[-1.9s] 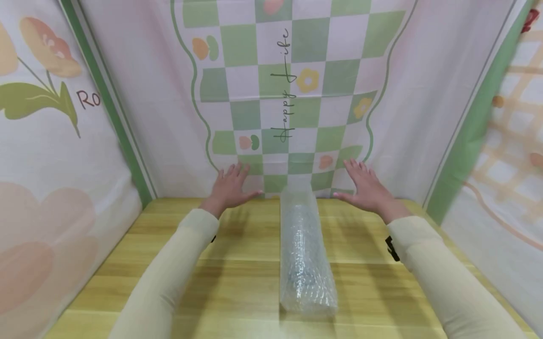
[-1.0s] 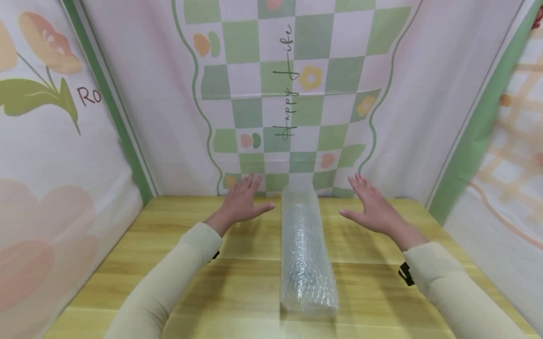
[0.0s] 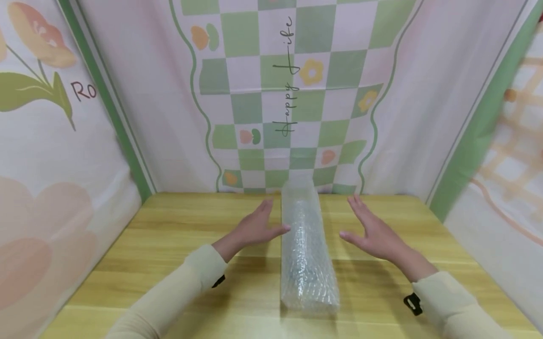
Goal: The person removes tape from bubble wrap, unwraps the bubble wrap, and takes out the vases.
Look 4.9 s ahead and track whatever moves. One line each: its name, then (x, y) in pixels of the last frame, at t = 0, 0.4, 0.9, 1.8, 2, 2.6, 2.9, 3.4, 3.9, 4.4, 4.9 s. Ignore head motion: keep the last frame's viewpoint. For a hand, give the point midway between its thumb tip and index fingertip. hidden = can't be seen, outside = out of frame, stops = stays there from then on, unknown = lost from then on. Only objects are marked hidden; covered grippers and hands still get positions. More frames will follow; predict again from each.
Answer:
left hand: (291, 211) (301, 219) (309, 222) (308, 225) (308, 227) stops
right hand: (356, 215) (357, 223) (351, 235) (339, 244) (337, 244) (334, 246) (334, 246) (332, 247) (332, 246) (332, 244) (334, 234)

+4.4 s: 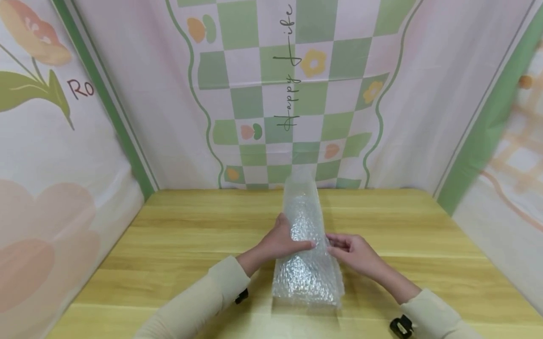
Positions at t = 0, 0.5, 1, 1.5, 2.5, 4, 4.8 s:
right hand: (337, 241) (338, 230) (335, 223) (335, 226) (334, 226) (335, 224) (331, 212)

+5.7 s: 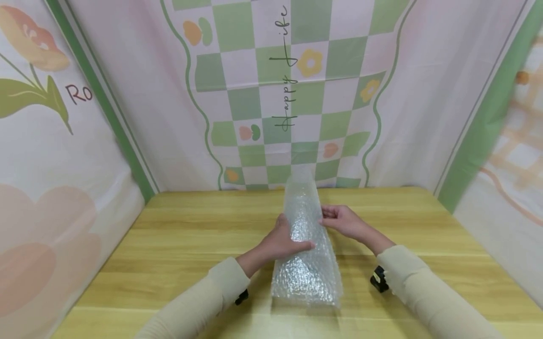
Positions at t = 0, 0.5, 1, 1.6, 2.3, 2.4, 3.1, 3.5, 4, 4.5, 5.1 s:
right hand: (330, 213) (330, 213) (331, 212) (333, 207) (327, 200) (326, 201) (325, 201) (326, 201) (326, 201) (325, 200) (330, 202)

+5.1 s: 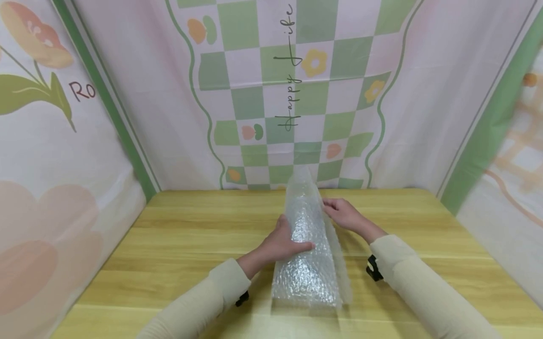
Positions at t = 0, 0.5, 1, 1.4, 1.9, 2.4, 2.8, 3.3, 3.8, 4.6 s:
right hand: (332, 203) (336, 205) (344, 212) (346, 222) (352, 229) (354, 233) (355, 235) (357, 238) (353, 241) (349, 246)

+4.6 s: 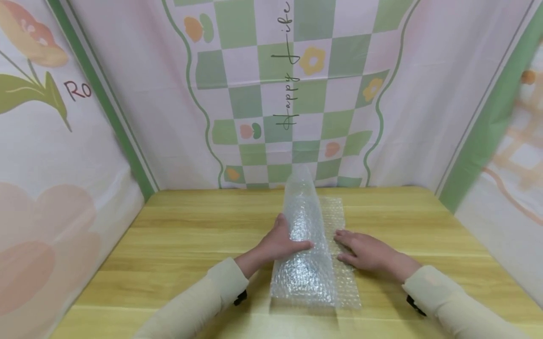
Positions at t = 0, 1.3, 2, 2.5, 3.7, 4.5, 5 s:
left hand: (307, 227) (315, 215) (339, 227) (328, 223) (317, 218) (306, 212) (302, 215)

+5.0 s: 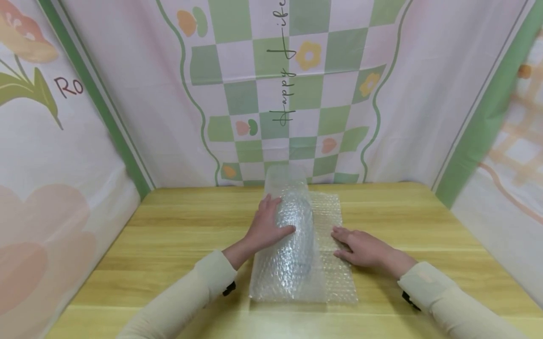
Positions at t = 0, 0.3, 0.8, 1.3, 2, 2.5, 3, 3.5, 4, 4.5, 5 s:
clear bubble wrap sheet: (301, 239) (301, 239) (300, 239) (300, 241) (299, 241) (298, 241) (296, 242) (292, 243) (287, 243) (283, 243) (279, 243)
left hand: (300, 212) (306, 211) (316, 218) (322, 224) (315, 216) (308, 211) (301, 213) (287, 213) (267, 210) (250, 211) (237, 212)

